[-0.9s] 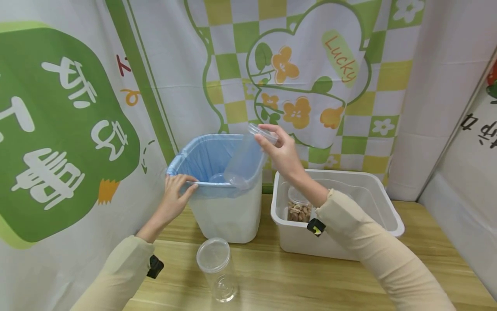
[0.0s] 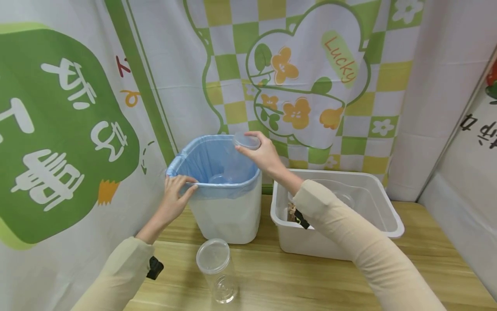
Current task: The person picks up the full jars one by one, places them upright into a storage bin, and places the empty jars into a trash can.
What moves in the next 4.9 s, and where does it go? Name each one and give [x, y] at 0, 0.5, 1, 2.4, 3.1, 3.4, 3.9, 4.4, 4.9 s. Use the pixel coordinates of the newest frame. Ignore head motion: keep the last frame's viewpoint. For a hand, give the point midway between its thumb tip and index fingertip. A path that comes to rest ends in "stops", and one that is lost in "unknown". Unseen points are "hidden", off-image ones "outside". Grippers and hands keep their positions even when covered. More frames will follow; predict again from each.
empty clear plastic jar with lid: [241, 160] [237, 166] [213, 178] stops
right hand: [235, 141] [227, 150] [224, 158] [217, 234] [213, 252] [213, 254] [212, 259] stops

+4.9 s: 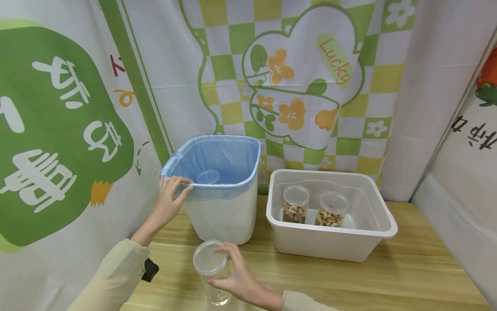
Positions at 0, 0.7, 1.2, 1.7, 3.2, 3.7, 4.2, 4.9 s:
empty clear plastic jar with lid: [214, 274] [222, 267] [229, 257] [236, 243] [261, 176] [254, 152] [245, 148] [226, 168]
right hand: [206, 262] [218, 254] [226, 244] [237, 226] [279, 149] [275, 130] [254, 126] [235, 141]

